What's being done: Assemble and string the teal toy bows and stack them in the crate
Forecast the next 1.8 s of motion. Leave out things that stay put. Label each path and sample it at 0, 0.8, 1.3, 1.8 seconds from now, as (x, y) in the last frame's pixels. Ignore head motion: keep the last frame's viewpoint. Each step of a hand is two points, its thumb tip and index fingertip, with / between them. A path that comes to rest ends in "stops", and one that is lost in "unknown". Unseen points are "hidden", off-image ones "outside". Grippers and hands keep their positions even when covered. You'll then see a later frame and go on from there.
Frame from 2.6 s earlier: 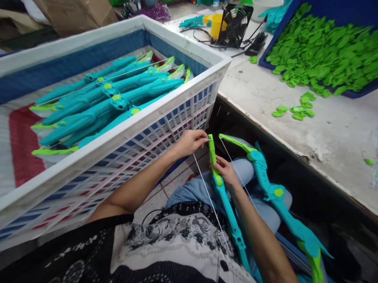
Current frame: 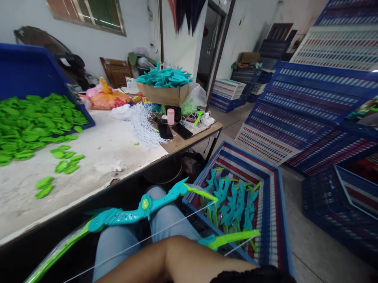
teal toy bow with green tips: hidden hidden outside (164, 280)
teal toy bow with green tips: (145, 206) (145, 206) (145, 206) (153, 209)

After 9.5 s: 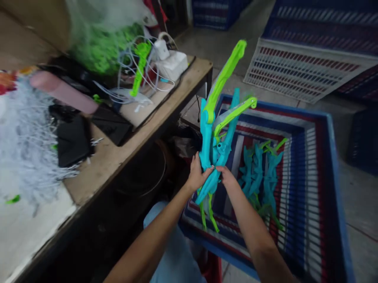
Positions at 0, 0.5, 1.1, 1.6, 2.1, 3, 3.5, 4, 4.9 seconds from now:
teal toy bow with green tips: (206, 156) hidden outside outside outside outside outside outside outside
teal toy bow with green tips: (220, 156) hidden outside outside outside outside stops
teal toy bow with green tips: (213, 177) hidden outside outside outside stops

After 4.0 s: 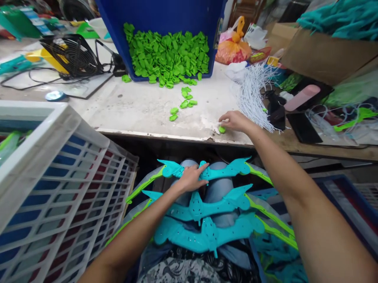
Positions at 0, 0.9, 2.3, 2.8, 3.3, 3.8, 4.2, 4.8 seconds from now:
teal toy bow with green tips: (204, 171) (204, 176) (206, 174) (208, 178) (208, 180) (209, 178) (210, 177) (210, 173)
small green plastic cap: (221, 130) (206, 173) hidden hidden hidden hidden hidden hidden
small green plastic cap: hidden hidden (183, 116) (204, 123) (211, 150) (210, 178) stops
left hand: (206, 181)/(207, 162) (211, 166)/(209, 170) (210, 175)/(206, 170) (214, 176)/(208, 174) (214, 170)/(208, 175) (216, 165)/(203, 169) (215, 172)/(207, 172) (213, 175)/(207, 169)
right hand: (221, 126)/(219, 123) (206, 176)/(204, 171) (184, 116)/(185, 120) (205, 123)/(206, 125) (216, 160)/(212, 152) (212, 181)/(209, 176) (211, 179)/(213, 169) (219, 195)/(220, 182)

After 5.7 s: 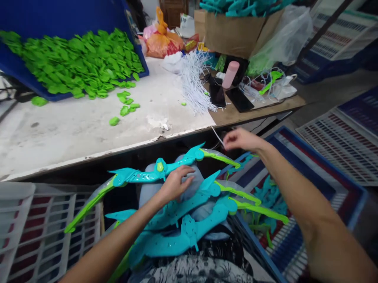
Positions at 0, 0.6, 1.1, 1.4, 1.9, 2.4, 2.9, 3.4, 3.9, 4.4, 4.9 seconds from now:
teal toy bow with green tips: (160, 169) (162, 169) (162, 168) (162, 168) (162, 167) (168, 167) (165, 171) (166, 169) (168, 173) stops
small green plastic cap: (160, 167) (162, 167) (163, 166) (162, 165) (163, 165) (168, 164) (164, 167) hidden hidden hidden hidden
white bowstring: (217, 136) (228, 138) (227, 141) (230, 138) (229, 135) (183, 165) (171, 215) (148, 208) (152, 187) stops
left hand: (193, 177)/(197, 171) (227, 169)/(229, 169) (233, 169)/(233, 171) (234, 169)/(234, 171) (239, 168)/(237, 171) (129, 162)/(124, 168) (124, 204)/(127, 193) (78, 215)/(86, 215) (71, 174)/(74, 178) (73, 172)/(75, 175) (72, 176)/(75, 179)
right hand: (225, 149)/(226, 147) (242, 169)/(241, 170) (242, 171)/(241, 172) (241, 168)/(240, 169) (238, 166)/(238, 164) (243, 166)/(250, 153) (203, 167)/(200, 163) (162, 174)/(152, 169) (162, 178)/(157, 171) stops

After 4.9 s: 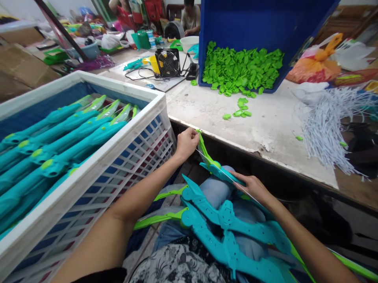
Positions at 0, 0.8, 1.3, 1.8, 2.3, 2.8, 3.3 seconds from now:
teal toy bow with green tips: (240, 183) (240, 190) (234, 191) (250, 213) (254, 200) (260, 204) (251, 207)
white bowstring: (237, 186) (231, 186) (221, 186) (196, 140) (183, 149) (185, 150) (189, 161)
left hand: (198, 135)/(198, 138) (196, 143)/(193, 143) (191, 148)/(188, 149) (191, 147)/(195, 150) (183, 143)/(184, 144) (187, 150)/(186, 150) (184, 150)/(184, 150)
right hand: (234, 182)/(228, 171) (201, 147)/(197, 142) (190, 148)/(191, 150) (204, 133)/(203, 136) (188, 151)/(186, 153) (188, 149)/(184, 151) (186, 151)/(182, 151)

